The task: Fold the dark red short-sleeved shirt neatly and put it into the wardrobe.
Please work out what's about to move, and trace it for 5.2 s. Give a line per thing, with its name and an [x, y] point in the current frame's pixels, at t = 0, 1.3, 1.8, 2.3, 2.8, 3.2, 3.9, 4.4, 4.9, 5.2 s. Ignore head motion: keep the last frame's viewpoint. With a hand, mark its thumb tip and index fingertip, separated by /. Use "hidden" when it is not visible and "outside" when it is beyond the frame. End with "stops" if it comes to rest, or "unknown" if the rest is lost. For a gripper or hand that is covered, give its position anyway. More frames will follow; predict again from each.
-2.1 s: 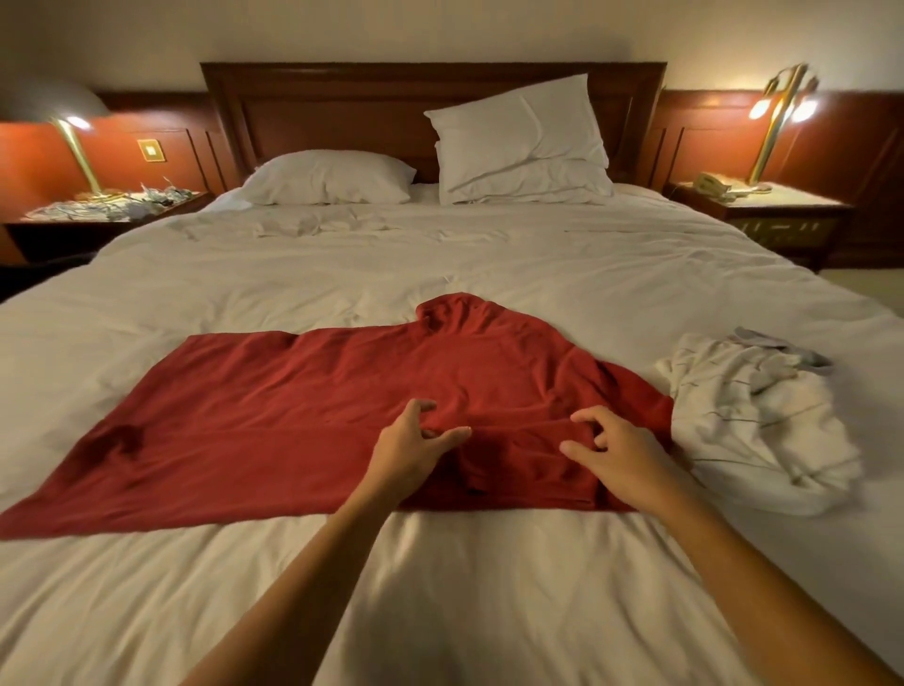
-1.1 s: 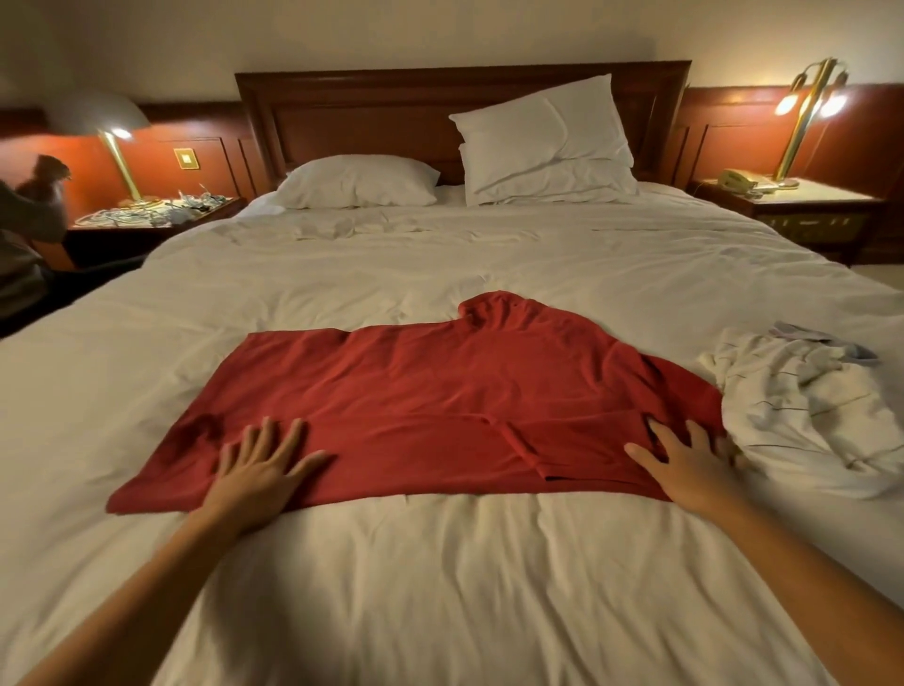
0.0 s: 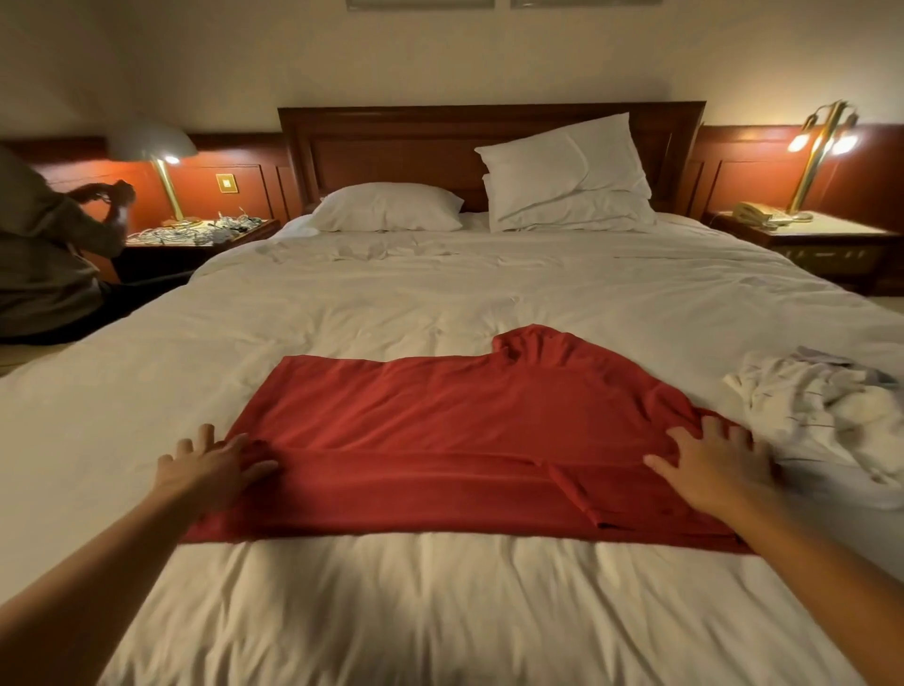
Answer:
dark red polo shirt: [473, 438] [461, 436] [457, 439] [458, 447] [444, 449] [449, 439] [469, 463] [458, 461] [455, 464] [442, 469]
left hand: [276, 462]/[249, 435] [248, 462]/[238, 440] [217, 477]/[229, 472] [403, 433]/[385, 401] [400, 371]/[394, 356] [371, 367]/[356, 368] [285, 460]/[290, 451] [237, 436]/[246, 432] [258, 409]/[234, 416] [258, 407]/[232, 422]
right hand: [647, 456]/[671, 434] [582, 459]/[598, 473] [582, 458]/[601, 471] [505, 429]/[513, 403] [470, 367]/[470, 349] [521, 346]/[549, 348] [583, 448]/[588, 445] [597, 423]/[590, 416] [531, 431]/[539, 434] [442, 458]/[442, 430]

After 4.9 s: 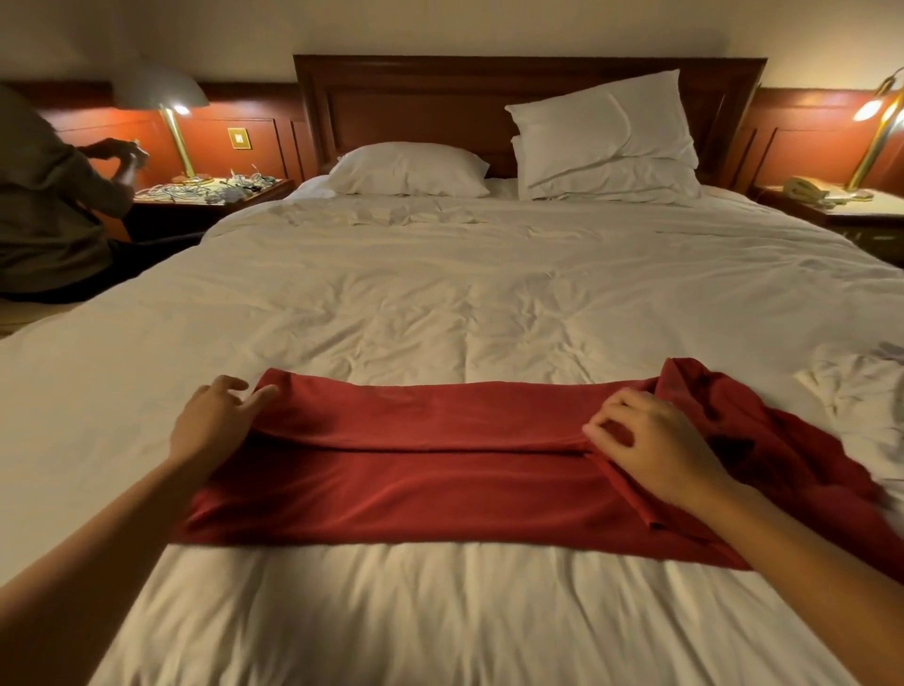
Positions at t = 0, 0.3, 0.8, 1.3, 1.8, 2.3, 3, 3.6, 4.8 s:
dark red polo shirt: [494, 460] [477, 462] [476, 461] [472, 465] [507, 464] [535, 467] [514, 460] [509, 466] [514, 469]
left hand: [274, 388]/[248, 393] [274, 384]/[246, 400] [359, 373]/[335, 343] [340, 424]/[321, 388] [417, 414]/[371, 396] [682, 486]/[680, 481] [649, 418]/[629, 385] [615, 428]/[612, 383] [616, 417]/[601, 398]
right hand: [586, 428]/[593, 432] [479, 451]/[477, 419] [516, 394]/[523, 382] [518, 419]/[541, 389] [685, 429]/[671, 429] [736, 501]/[725, 454] [697, 385]/[701, 395] [680, 412]/[682, 383] [686, 419]/[698, 409]

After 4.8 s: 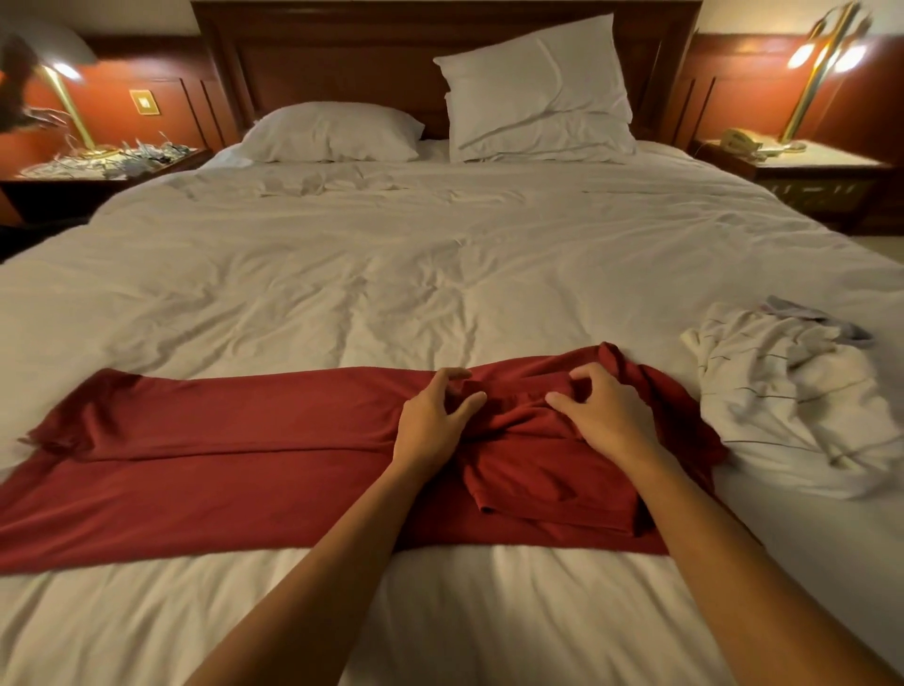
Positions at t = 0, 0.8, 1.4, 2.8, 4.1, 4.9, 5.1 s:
dark red polo shirt: [374, 455] [361, 447] [343, 449] [450, 435] [460, 446] [319, 458] [328, 459]
left hand: [481, 393]/[470, 374] [114, 446]/[114, 410] [90, 431]/[107, 418] [252, 535]/[238, 523] [318, 409]/[330, 394] [200, 375]/[243, 399] [248, 430]/[246, 378]
right hand: [550, 391]/[569, 379] [336, 458]/[371, 409] [342, 460]/[380, 412] [395, 525]/[412, 512] [551, 418]/[611, 349] [290, 369]/[324, 348] [350, 379]/[364, 369]

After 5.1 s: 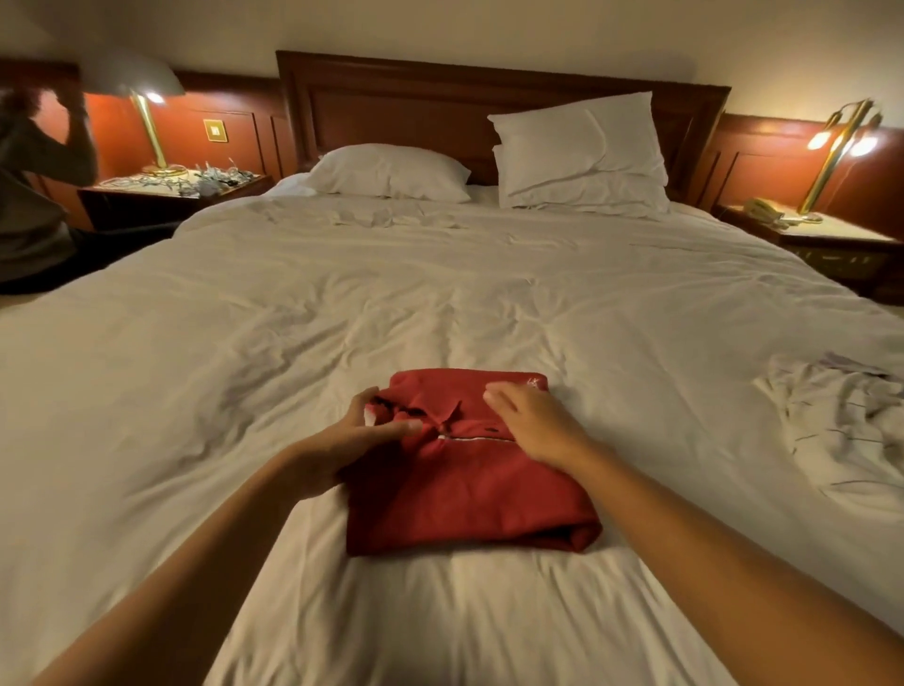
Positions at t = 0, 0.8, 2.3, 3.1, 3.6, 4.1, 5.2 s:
dark red polo shirt: [466, 467] [526, 371] [543, 474] [533, 470] [534, 467] [532, 473] [531, 481]
left hand: [420, 432]/[387, 388] [446, 280]/[452, 182] [469, 424]/[431, 411] [472, 382]/[448, 355] [518, 446]/[480, 407] [537, 404]/[508, 385] [477, 391]/[475, 389]
right hand: [487, 396]/[488, 388] [613, 349]/[613, 310] [648, 443]/[652, 442] [606, 418]/[628, 384] [563, 459]/[596, 433] [583, 420]/[583, 403] [507, 386]/[500, 367]

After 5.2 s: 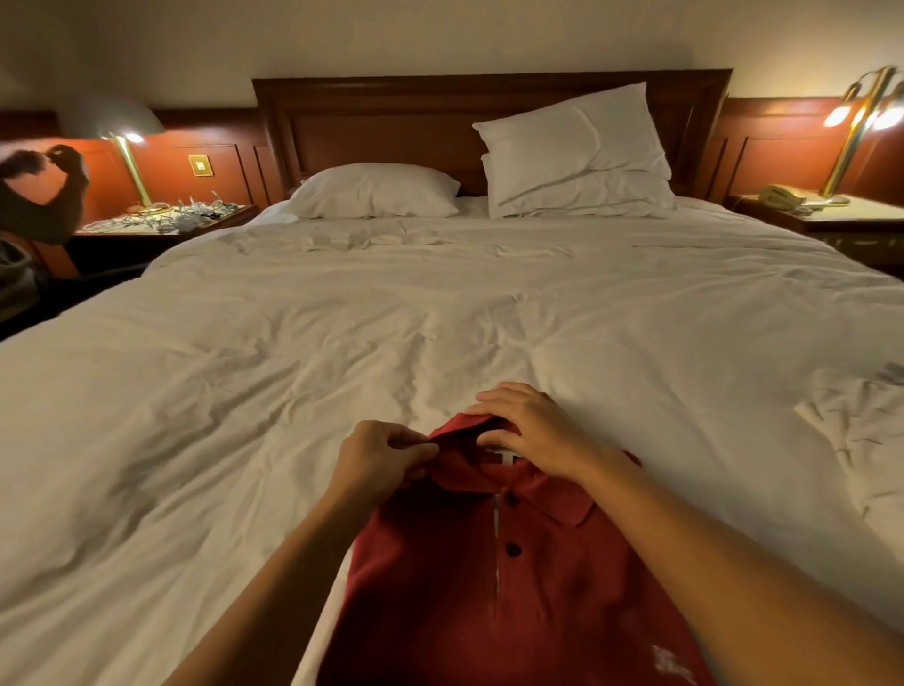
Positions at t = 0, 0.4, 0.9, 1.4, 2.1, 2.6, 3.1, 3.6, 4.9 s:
left hand: [435, 449]/[432, 446] [425, 446]/[426, 455] [415, 462]/[412, 478] [465, 433]/[429, 442] [468, 424]/[443, 416] [432, 439]/[425, 443] [391, 454]/[389, 462] [406, 513]/[365, 478] [451, 457]/[409, 431]
right hand: [477, 437]/[468, 411] [468, 426]/[471, 421] [444, 408]/[475, 424] [474, 422]/[483, 420] [532, 436]/[546, 431] [571, 438]/[574, 422] [608, 478]/[606, 450] [611, 564]/[635, 519] [557, 459]/[589, 445]

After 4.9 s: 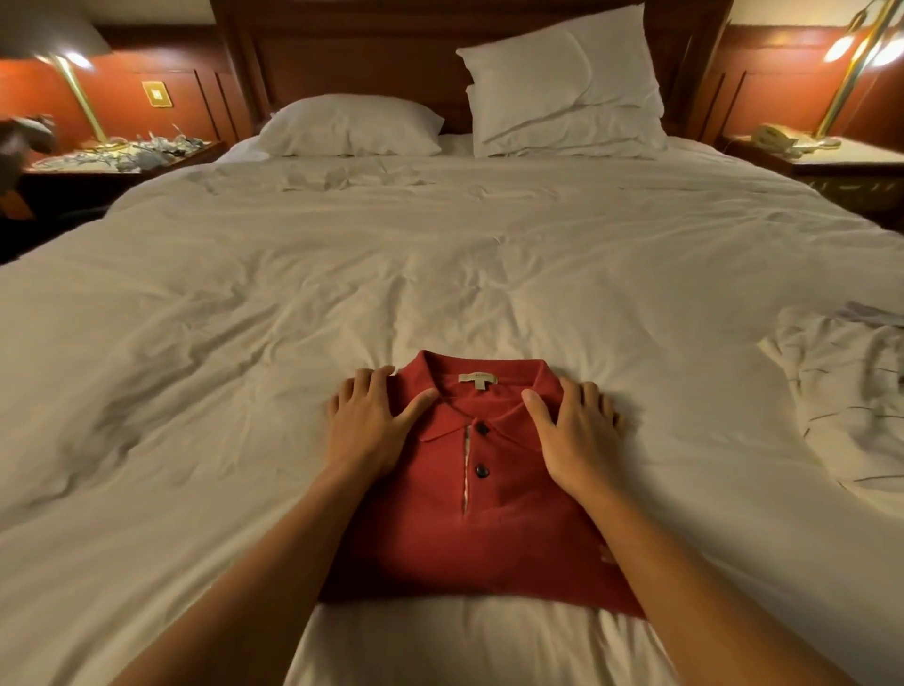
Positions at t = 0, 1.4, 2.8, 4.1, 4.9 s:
dark red polo shirt: [476, 488] outside hidden hidden hidden
left hand: [431, 390]/[391, 368] outside unknown
right hand: [531, 391]/[563, 380] outside unknown

